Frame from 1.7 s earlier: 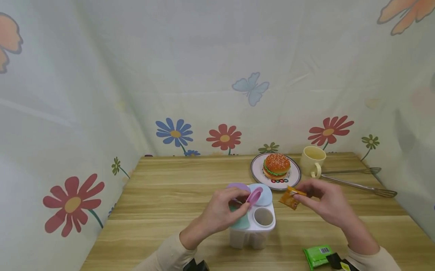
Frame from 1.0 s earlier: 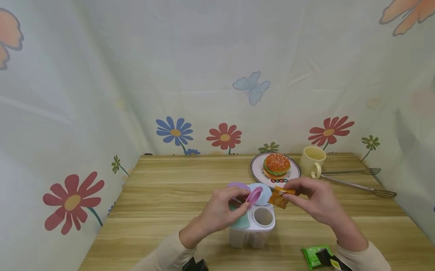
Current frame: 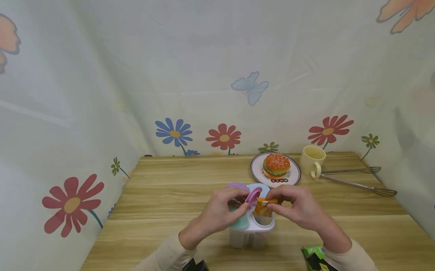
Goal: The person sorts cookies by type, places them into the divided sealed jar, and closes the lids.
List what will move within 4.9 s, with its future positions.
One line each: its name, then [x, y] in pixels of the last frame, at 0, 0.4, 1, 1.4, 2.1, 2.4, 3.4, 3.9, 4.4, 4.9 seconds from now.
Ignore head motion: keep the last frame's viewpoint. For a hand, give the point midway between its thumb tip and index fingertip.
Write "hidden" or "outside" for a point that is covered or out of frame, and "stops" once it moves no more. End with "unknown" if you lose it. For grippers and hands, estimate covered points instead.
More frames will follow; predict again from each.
orange cookie packet: [264, 207] [264, 211] [262, 217] [261, 217] [261, 217] [261, 217] hidden hidden hidden hidden
left hand: [246, 199] [246, 199] [246, 200] [246, 200] [246, 200] [247, 201] [257, 217] [260, 222] stops
right hand: [262, 202] [262, 207] [261, 213] [260, 215] [262, 221] [264, 217] [262, 217] [256, 220] stops

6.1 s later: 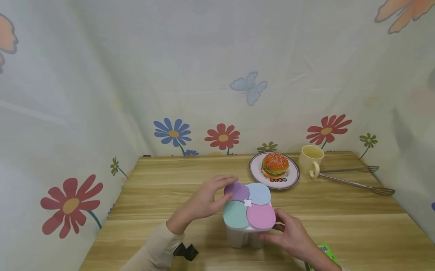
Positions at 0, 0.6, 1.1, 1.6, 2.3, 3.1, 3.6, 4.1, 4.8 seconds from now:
left hand: [232, 187] [225, 188] [228, 199] [228, 200] [226, 204] [224, 210] [225, 214] [227, 218] [229, 226]
right hand: [256, 222] [256, 221] [256, 222] [258, 221] [262, 215] [263, 214] [264, 210] [265, 208] [267, 203]

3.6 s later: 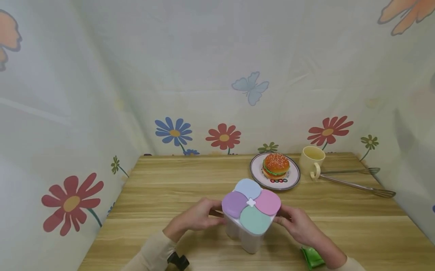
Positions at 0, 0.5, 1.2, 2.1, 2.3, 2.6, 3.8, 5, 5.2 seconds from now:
left hand: [225, 214] [227, 218] [229, 226] [231, 231] [231, 232] [231, 232] [224, 224] [249, 220] [254, 222]
right hand: [264, 211] [265, 208] [267, 204] [265, 202] [265, 202] [264, 203] [271, 210] [281, 223] [283, 225]

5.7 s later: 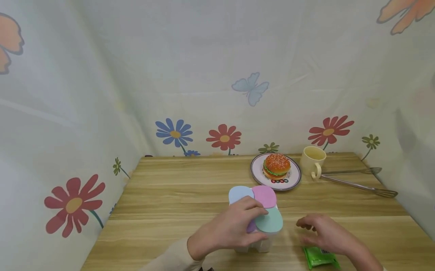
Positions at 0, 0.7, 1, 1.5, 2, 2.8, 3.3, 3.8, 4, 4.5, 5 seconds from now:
green cookie packet: [319, 257] [319, 257] [320, 257] [319, 257] [318, 256] [310, 242] [305, 231] [303, 225] [302, 223] [300, 216] [299, 212]
left hand: [262, 224] [266, 225] [267, 224] [265, 226] [265, 227] [262, 225] [263, 225] [266, 220] [266, 217] [266, 213] [264, 208]
right hand: [291, 231] [298, 240] [300, 243] [300, 249] [301, 247] [298, 234] [297, 223] [295, 218] [294, 215] [294, 209] [293, 205]

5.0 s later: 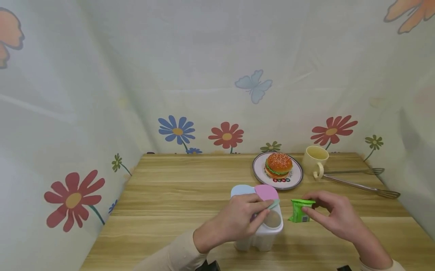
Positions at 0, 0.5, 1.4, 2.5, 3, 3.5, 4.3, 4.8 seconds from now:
green cookie packet: [301, 211] [297, 208] [288, 204] [274, 209] [273, 212] [274, 213] [270, 219] [268, 220]
left hand: [267, 206] [264, 204] [260, 201] stops
right hand: [296, 203] [294, 202] [285, 198] [272, 202] [270, 206] [273, 207] [269, 214] [269, 220]

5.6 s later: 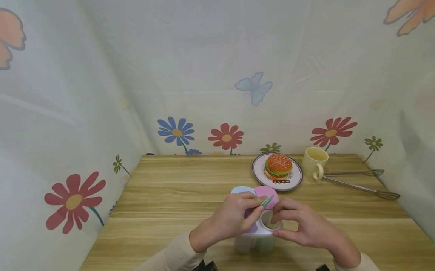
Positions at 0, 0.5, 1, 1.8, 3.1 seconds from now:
left hand: [261, 203] [262, 206] [265, 212] [269, 223] [269, 226]
right hand: [267, 228] [269, 221] [269, 214] [268, 210] [265, 209]

